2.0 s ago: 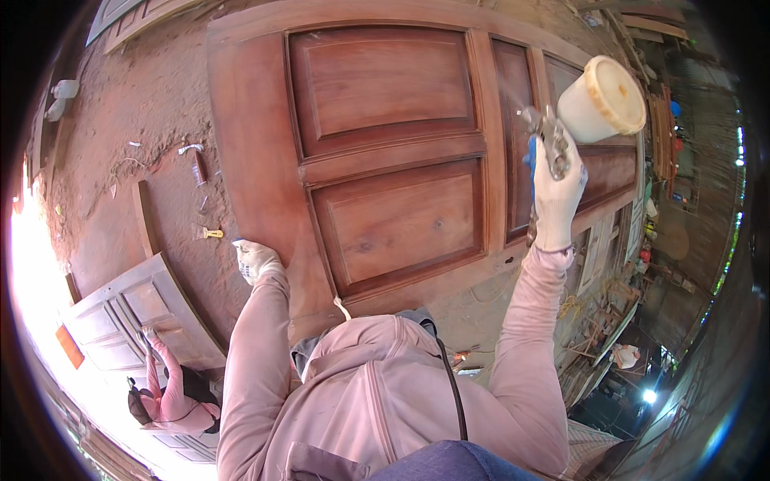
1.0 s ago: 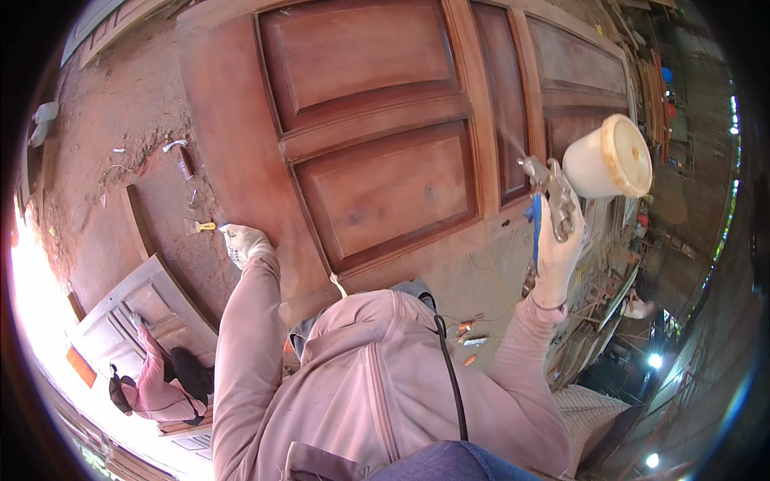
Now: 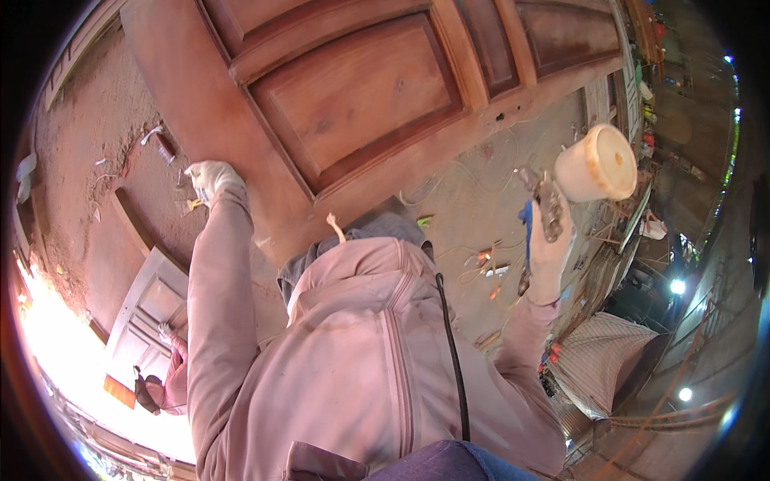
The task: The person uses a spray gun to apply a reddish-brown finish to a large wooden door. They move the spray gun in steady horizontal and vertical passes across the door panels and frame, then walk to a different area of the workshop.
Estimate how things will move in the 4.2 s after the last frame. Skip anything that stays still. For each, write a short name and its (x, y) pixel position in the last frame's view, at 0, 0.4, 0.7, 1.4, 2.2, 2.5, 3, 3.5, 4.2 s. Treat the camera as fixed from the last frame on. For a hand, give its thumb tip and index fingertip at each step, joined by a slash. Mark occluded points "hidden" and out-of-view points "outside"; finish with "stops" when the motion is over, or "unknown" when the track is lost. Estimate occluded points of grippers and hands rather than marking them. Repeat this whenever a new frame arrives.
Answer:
spray gun with white paint cup: (561, 192) (515, 227) (534, 230) (432, 247) (398, 255) (440, 307) (486, 155) (487, 137) (498, 107)
thin tan air hose: (496, 315) (489, 351) (483, 360) hidden hidden (433, 406) (498, 329) hidden hidden
left hand: (195, 168)/(199, 172) (189, 162)/(199, 166) (197, 176)/(214, 164) (222, 232)/(244, 222) (216, 248)/(232, 243) (203, 238)/(218, 236) (217, 246)/(229, 240) (320, 284)/(326, 278) (312, 272)/(315, 262)
right hand: (536, 205)/(546, 181) (502, 254)/(506, 222) (506, 254)/(514, 227) (416, 283)/(419, 250) (374, 285)/(382, 253) (417, 338)/(424, 309) (477, 200)/(471, 166) (497, 174)/(479, 146) (506, 139)/(491, 113)

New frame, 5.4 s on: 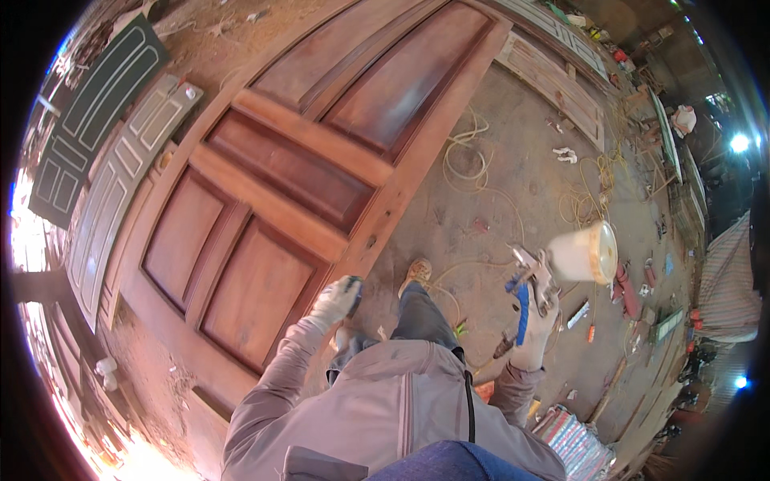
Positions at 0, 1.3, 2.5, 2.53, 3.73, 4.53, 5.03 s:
spray gun with white paint cup: (551, 267) outside (329, 25) (327, 27) outside outside (314, 0)
thin tan air hose: (481, 364) (465, 49) (423, 17) (424, 17) (416, 39) (414, 39) (409, 34)
left hand: (358, 284)/(354, 284) (357, 210)/(351, 217) (432, 246)/(435, 255) (432, 246)/(435, 255) (428, 254)/(430, 262) (427, 251)/(425, 257) (427, 249)/(427, 255)
right hand: (526, 284)/(537, 261) (408, 5)/(399, 1) (345, 31)/(329, 32) (342, 31)/(327, 34) (328, 2)/(326, 4) (330, 4)/(326, 6) (314, 8)/(310, 10)

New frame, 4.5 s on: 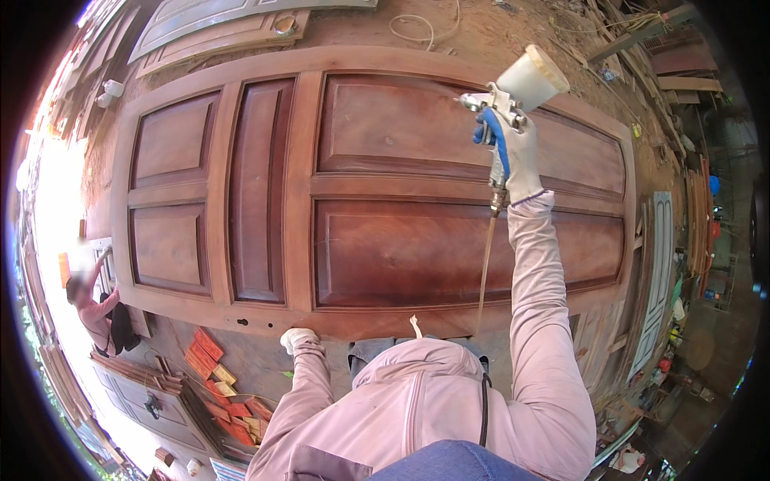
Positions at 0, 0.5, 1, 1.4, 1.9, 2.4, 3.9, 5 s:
spray gun with white paint cup: (504, 101) (477, 87) (522, 96) (611, 150) (576, 111) (626, 146) (664, 196) (663, 229)
thin tan air hose: (485, 274) (482, 271) (502, 273) (547, 290) (562, 275) (587, 284) (604, 279) (598, 283)
left hand: (310, 342)/(307, 342) (310, 344)/(307, 344) (310, 342)/(307, 340) (306, 345)/(301, 344) (325, 363)/(320, 361) (347, 358)/(341, 356) (361, 337)/(352, 336) (354, 327)/(345, 324)
right hand: (491, 113)/(488, 107) (461, 99)/(459, 93) (507, 101)/(503, 98) (596, 147)/(594, 145) (571, 116)/(563, 112) (615, 144)/(612, 143) (654, 189)/(652, 189) (658, 218)/(655, 218)

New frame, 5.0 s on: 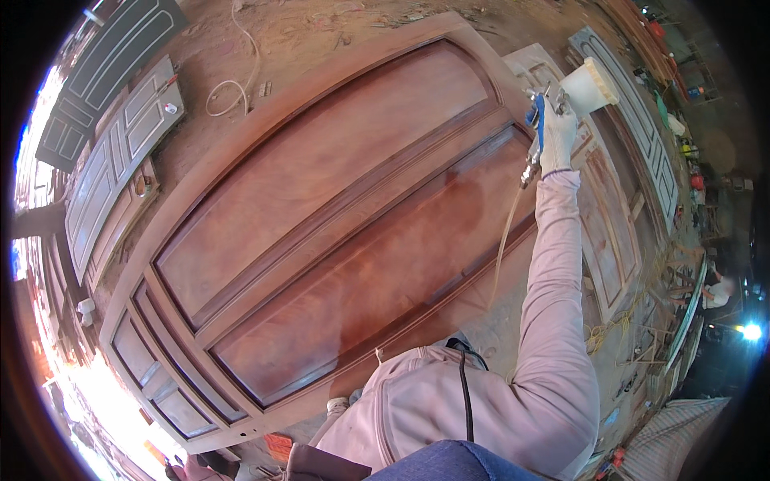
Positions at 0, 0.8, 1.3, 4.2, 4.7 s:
spray gun with white paint cup: (562, 102) (552, 72) (581, 139) (220, 344) (204, 349)
thin tan air hose: (502, 247) (512, 236) (585, 299) (334, 445) (304, 430)
left hand: (332, 388)/(328, 388) (326, 396)/(321, 394) (341, 392)/(336, 390) (339, 402)/(341, 398) (341, 406)/(335, 403)
right hand: (542, 95)/(539, 97) (538, 76)/(535, 76) (562, 150)/(559, 143) (229, 359)/(225, 345) (213, 366)/(203, 352)

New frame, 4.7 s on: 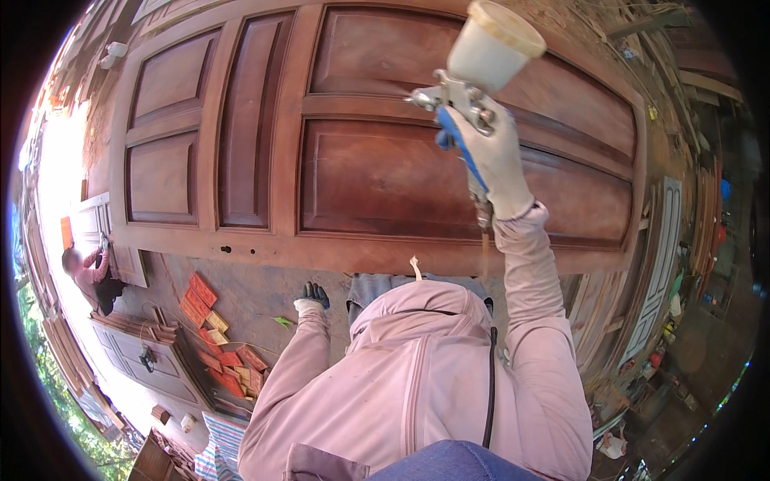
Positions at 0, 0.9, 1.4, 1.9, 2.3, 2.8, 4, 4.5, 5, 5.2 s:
spray gun with white paint cup: (466, 89) (607, 195) (647, 240) (653, 325) (602, 356) (618, 360) (720, 226) (716, 172) hidden hidden
thin tan air hose: (485, 255) (558, 313) (586, 320) (573, 370) (543, 385) (581, 381) (693, 284) (695, 215) (689, 128) (677, 100)
left hand: (322, 292)/(314, 286) (321, 279)/(313, 273) (332, 268)/(324, 270) (338, 268)/(330, 266) (396, 264)/(391, 254) (552, 256)/(546, 256) (669, 236)/(662, 231) (678, 208)/(668, 193) (653, 151)/(647, 151) (639, 126)/(629, 130)
right hand: (447, 111)/(442, 91) (598, 207)/(596, 201) (637, 243)/(636, 235) (645, 319)/(647, 313) (595, 353)/(601, 347) (613, 358)/(617, 356) (711, 239)/(716, 231) (719, 182)/(711, 166) unknown

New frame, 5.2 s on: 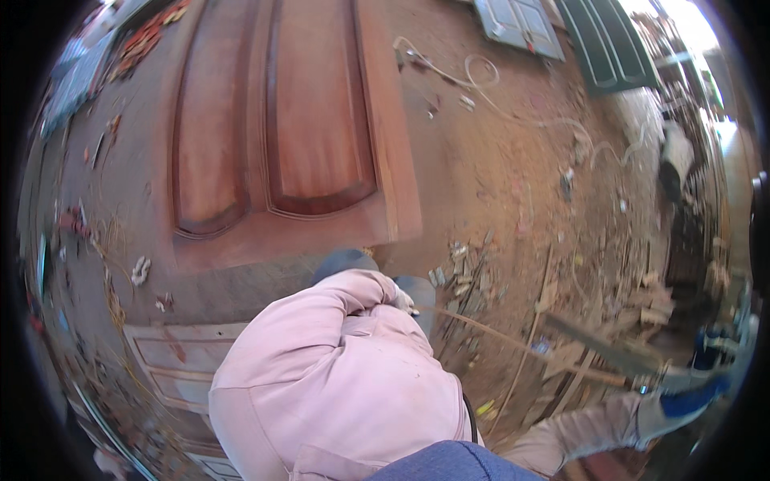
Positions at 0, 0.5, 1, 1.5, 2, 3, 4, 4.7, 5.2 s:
spray gun with white paint cup: (724, 343) (693, 140) (585, 7) outside outside (184, 74) (172, 87) outside outside
thin tan air hose: (493, 333) (588, 159) (591, 90) (508, 47) (403, 49) (319, 120) (315, 115) (333, 48) (332, 36)
left hand: (418, 319)/(407, 312) (557, 190)/(560, 203) (570, 43)/(577, 48) (484, 23)/(483, 23) (467, 108)/(450, 107) (399, 185)/(395, 180) (392, 177)/(390, 171) (394, 118)/(394, 115) (385, 92)/(387, 92)
right hand: (713, 344)/(706, 314) (664, 130)/(658, 123) (596, 28)/(586, 20) outside outside (191, 87)/(187, 91) (179, 99)/(179, 101) outside (221, 5)/(219, 10)

